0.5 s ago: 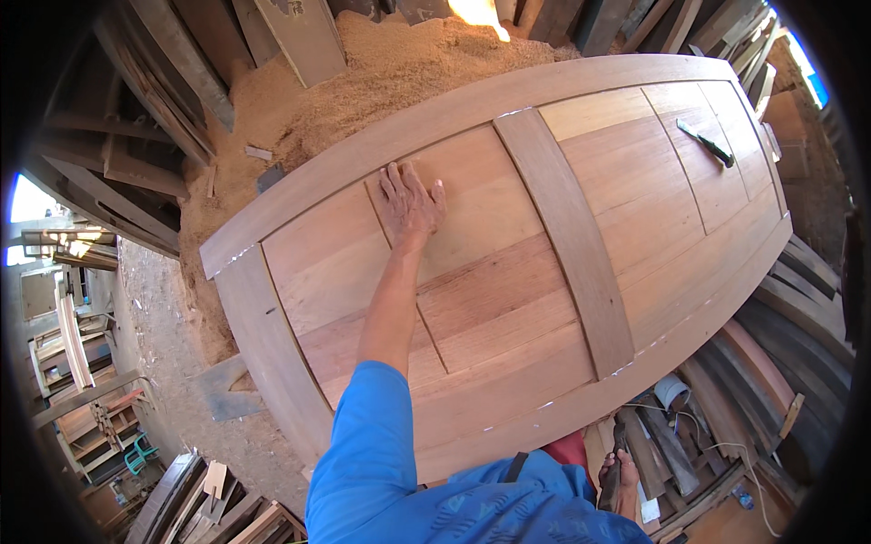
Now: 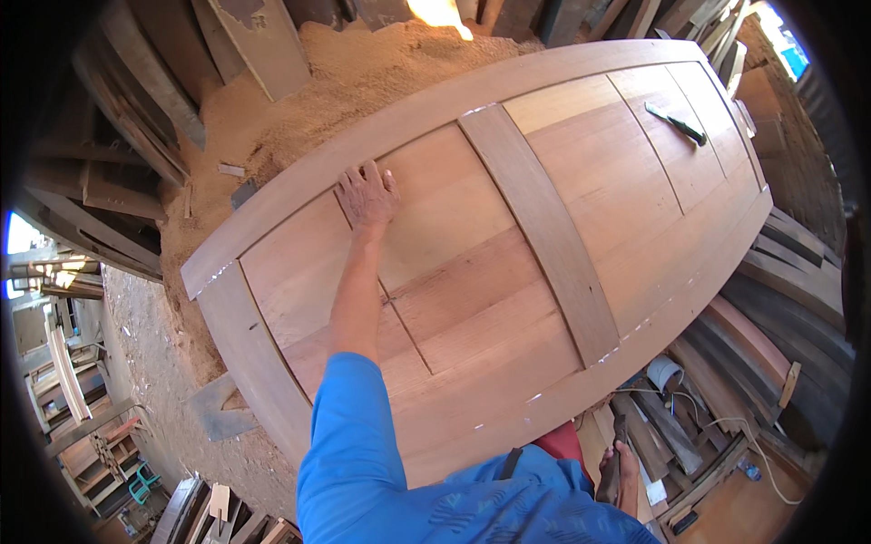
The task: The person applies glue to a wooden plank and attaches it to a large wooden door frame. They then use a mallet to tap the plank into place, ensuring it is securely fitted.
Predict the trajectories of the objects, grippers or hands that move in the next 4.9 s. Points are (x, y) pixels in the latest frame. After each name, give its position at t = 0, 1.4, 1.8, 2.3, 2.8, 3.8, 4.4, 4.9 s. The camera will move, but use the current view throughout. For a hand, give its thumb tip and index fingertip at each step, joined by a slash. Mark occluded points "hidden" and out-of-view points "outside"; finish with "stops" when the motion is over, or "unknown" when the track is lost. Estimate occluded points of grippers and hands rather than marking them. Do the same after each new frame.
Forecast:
dark gray mallet: (612, 472) (603, 373) (567, 349) (575, 335) (569, 333) (538, 343) stops
left hand: (388, 175)/(372, 168) (440, 296)/(413, 267) (451, 282)/(418, 259) (449, 283)/(417, 264) (448, 282)/(418, 262) (427, 291)/(401, 273) (588, 363)/(584, 338) (647, 336)/(635, 338)
right hand: (617, 443)/(611, 448) (592, 391)/(595, 369) (561, 368)/(569, 360) (562, 355)/(571, 355) (560, 356)/(570, 357) (561, 394)/(559, 388) (668, 415)/(665, 414) (705, 372)/(702, 367)

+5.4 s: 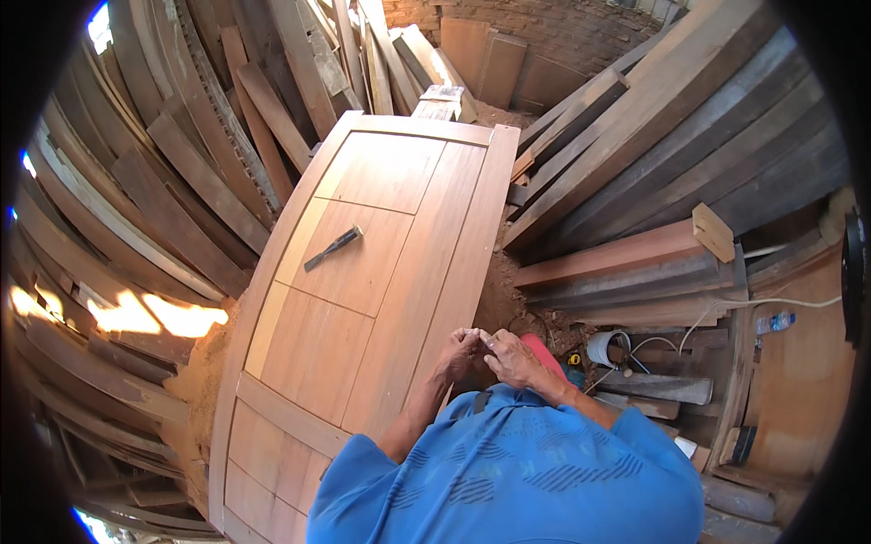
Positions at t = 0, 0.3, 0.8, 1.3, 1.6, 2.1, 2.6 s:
left hand: (478, 329)/(483, 339) (451, 303)/(459, 310) (471, 227)/(480, 233) (444, 242)/(449, 251) (462, 247)/(465, 258) (541, 222)/(527, 222) (657, 131)/(645, 82)
right hand: (487, 360)/(481, 334) (471, 331)/(460, 303) (494, 218)/(480, 222) (535, 194)/(529, 195) (582, 189)/(579, 189) (659, 188)/(659, 184) (693, 198)/(695, 195)

